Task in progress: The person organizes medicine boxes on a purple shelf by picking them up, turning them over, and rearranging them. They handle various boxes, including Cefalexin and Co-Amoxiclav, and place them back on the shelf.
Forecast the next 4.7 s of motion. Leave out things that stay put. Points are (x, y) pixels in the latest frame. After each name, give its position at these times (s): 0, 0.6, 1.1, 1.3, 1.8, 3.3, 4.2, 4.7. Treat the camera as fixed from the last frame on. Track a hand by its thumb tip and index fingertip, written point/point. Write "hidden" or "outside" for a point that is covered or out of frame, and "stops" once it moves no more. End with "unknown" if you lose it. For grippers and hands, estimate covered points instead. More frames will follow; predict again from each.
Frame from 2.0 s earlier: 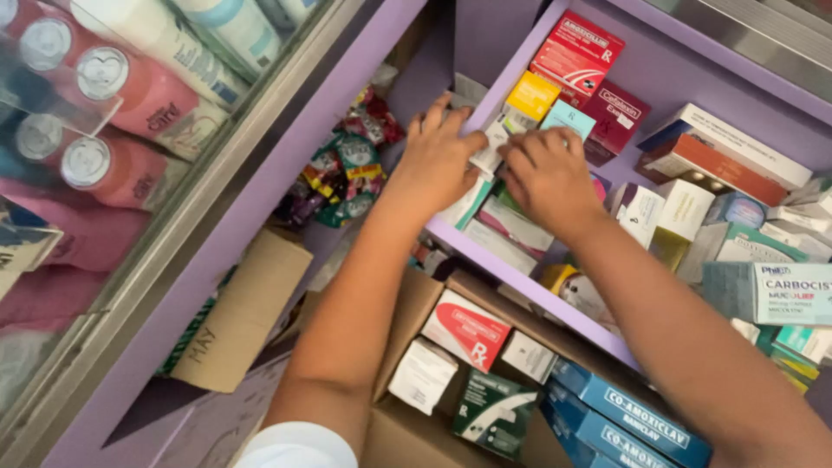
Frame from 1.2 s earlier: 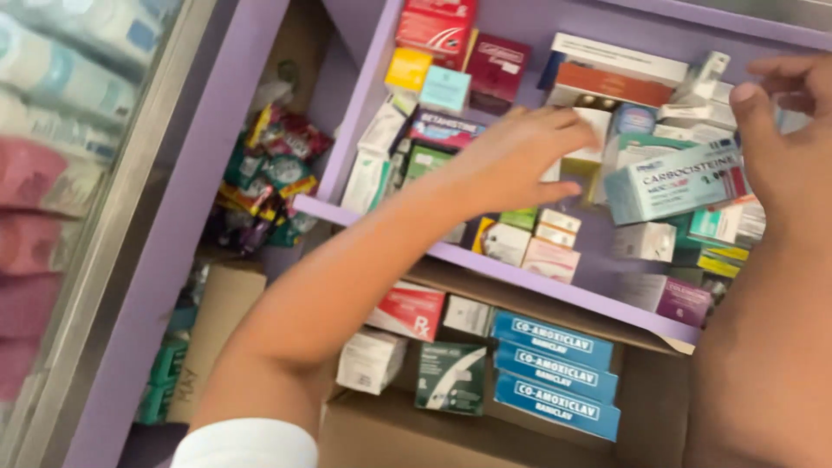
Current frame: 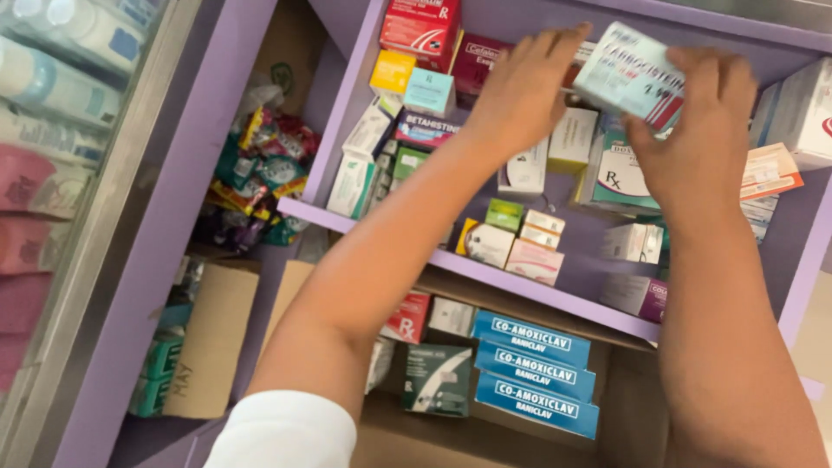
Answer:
light blue Carbocisteine box: (632, 78) (631, 81) (613, 93) stops
maroon Cefalexin box: (476, 65) (476, 65) (476, 65) (476, 65) (480, 72) (496, 84) (542, 32) (742, 149)
left hand: (555, 97)/(583, 22) (486, 87)/(488, 72) (485, 93)/(481, 89) (481, 103)/(471, 93) (481, 101)/(470, 87) (486, 99)/(479, 81) outside (651, 172)/(678, 145)
right hand: (634, 130)/(676, 65) (634, 127)/(672, 89) (521, 134)/(516, 100) (510, 109)/(513, 82) (505, 121)/(521, 90) (501, 137)/(520, 83) (557, 54)/outside (724, 184)/(802, 127)

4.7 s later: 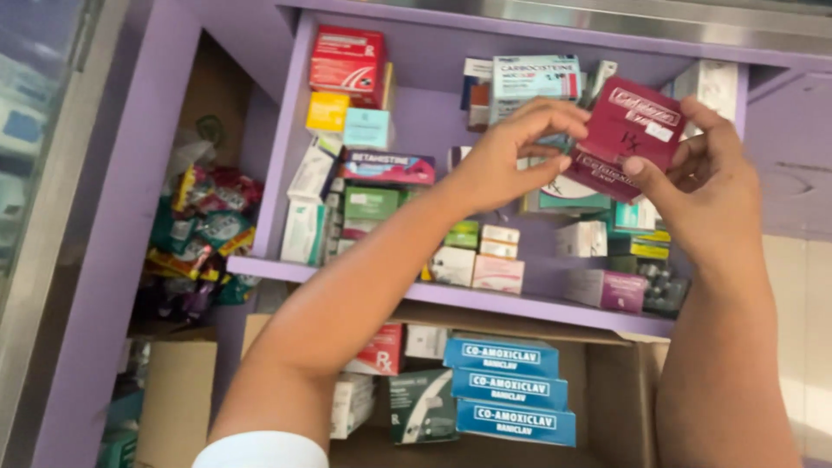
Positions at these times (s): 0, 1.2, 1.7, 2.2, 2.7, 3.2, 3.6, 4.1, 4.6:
light blue Carbocisteine box: (536, 83) (532, 79) (525, 76) (431, 46) (407, 62) (411, 82) (407, 87) (416, 85) (416, 85)
maroon Cefalexin box: (627, 137) (572, 160) stops
left hand: (565, 164)/(582, 136) (485, 110)/(477, 66) (489, 121)/(487, 70) (397, 68)/(392, 40) (394, 88)/(369, 56) (407, 121)/(400, 109) (413, 123)/(407, 122) (411, 119)/(407, 121) (456, 118)/(466, 105)
right hand: (628, 165)/(682, 107) (546, 100)/(590, 48) (530, 110)/(571, 54) (443, 116)/(474, 33) (426, 119)/(446, 61) (435, 146)/(445, 92) (434, 143)/(438, 116) (438, 155)/(433, 123) (461, 140)/(459, 124)

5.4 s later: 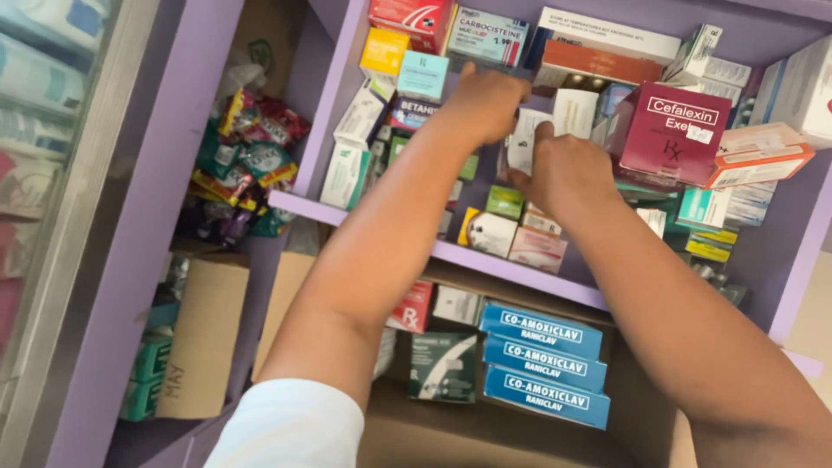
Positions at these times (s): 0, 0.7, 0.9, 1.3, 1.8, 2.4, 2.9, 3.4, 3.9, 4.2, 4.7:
white box with dark purple stripe: (525, 142) (521, 143) (512, 140) (524, 128) (485, 77) (474, 84) (476, 89) (488, 88) (481, 88) (482, 82) (483, 79)
left hand: (506, 118)/(524, 100) (504, 115)/(511, 114) (492, 55)/(502, 35) (444, 72)/(449, 54) (443, 75)/(446, 51) (451, 94)/(441, 69) (451, 68)/(446, 49) (468, 91)/(451, 65) (444, 63)/(432, 24) (448, 81)/(448, 69) (454, 78)/(453, 64)
right hand: (506, 178)/(551, 144) (503, 180)/(545, 141) (508, 181)/(545, 130) (521, 145)/(567, 68) (493, 118)/(512, 59) (486, 116)/(503, 79) (485, 101)/(511, 71) (520, 60)/(534, 53) (493, 62)/(529, 56) (487, 112)/(500, 80) (492, 109)/(506, 86)

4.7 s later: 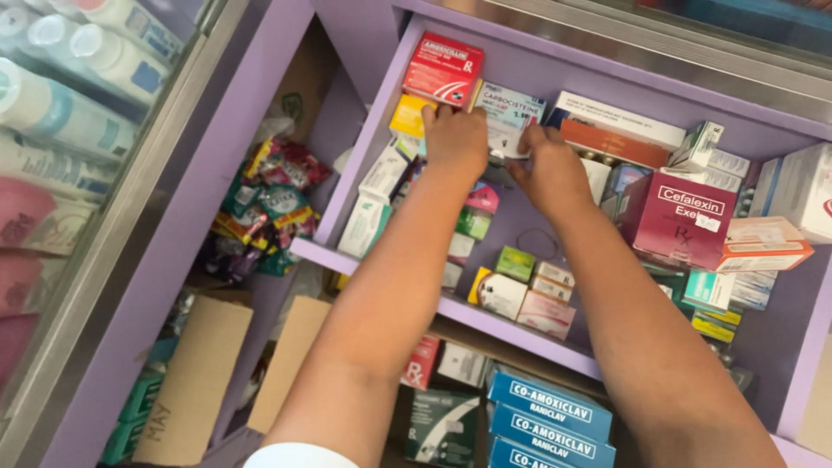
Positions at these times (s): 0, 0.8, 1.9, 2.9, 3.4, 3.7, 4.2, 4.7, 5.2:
white box with dark purple stripe: (504, 139) (507, 141) (500, 140) (501, 138) (494, 145) (500, 159) stops
left hand: (477, 137)/(477, 123) (476, 134)/(474, 128) (476, 125)/(467, 105) (432, 148)/(459, 115) (430, 157)/(462, 118) (428, 159)/(460, 124) (428, 159)/(463, 126) (454, 164)/(485, 122) (499, 243)/(526, 215)
right hand: (512, 168)/(527, 149) (517, 175)/(521, 142) (513, 171)/(524, 148) (509, 163)/(518, 127) (508, 180)/(516, 131) (518, 193)/(519, 173) (490, 226)/(494, 196) (522, 213)/(517, 167) (531, 269)/(515, 237)

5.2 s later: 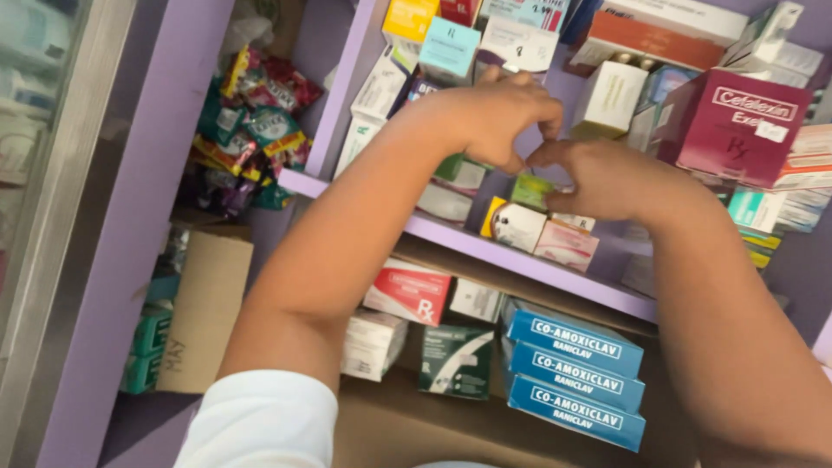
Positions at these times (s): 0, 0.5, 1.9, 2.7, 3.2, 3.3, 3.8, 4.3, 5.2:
small lime green box: (532, 191) (531, 192) (578, 214) (581, 210) (583, 213) (581, 208) (563, 175) (510, 203) (496, 219)
bunch of small white, pink and yellow boxes: (543, 235) (543, 235) (600, 250) (608, 264) stops
left hand: (513, 175)/(546, 139) (501, 208)/(512, 175) (529, 241)/(537, 228) (540, 219)/(536, 214) (562, 227)/(584, 194) (557, 218)/(575, 193) (538, 202)/(557, 160) (533, 152)/(532, 126) (516, 131)/(522, 103)
right hand: (550, 205)/(531, 167) (555, 220)/(537, 179) (584, 202)/(562, 197) (600, 178)/(576, 164) (611, 205)/(602, 205) (606, 204)/(606, 205) (562, 210)/(587, 180) (510, 228)/(520, 187) (498, 235)/(508, 212)

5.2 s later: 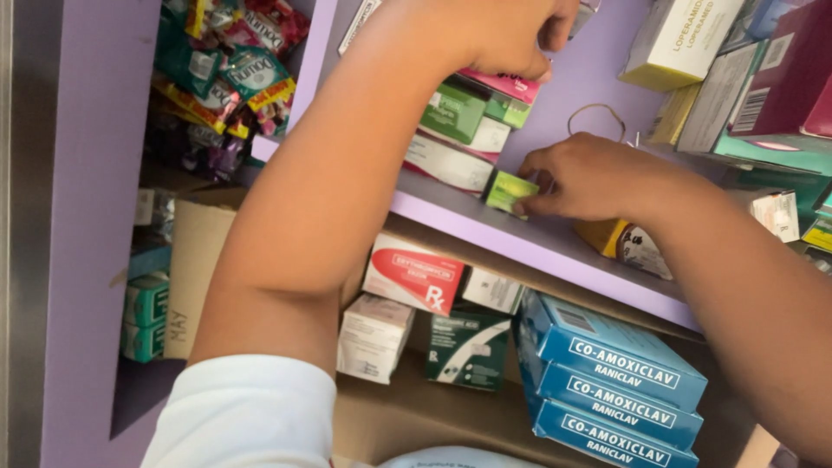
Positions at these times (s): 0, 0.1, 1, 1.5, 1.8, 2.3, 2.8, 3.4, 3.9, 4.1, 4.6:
maroon Cefalexin box: (793, 75) (793, 75) (793, 75) (793, 75) (793, 75) (793, 75) (793, 75) outside outside outside outside
left hand: (542, 81)/(552, 43) (534, 90)/(545, 53) (512, 92)/(548, 69) (522, 105)/(578, 37) (585, 85)/(633, 10) (615, 74)/(681, 8) (659, 66)/outside (723, 193)/outside (785, 63)/outside (807, 50)/outside (743, 136)/outside
right hand: (514, 214)/(527, 184) (512, 212)/(526, 186) (514, 214)/(521, 167) (516, 221)/(517, 178) (566, 194)/(574, 144) outside outside outside outside outside outside

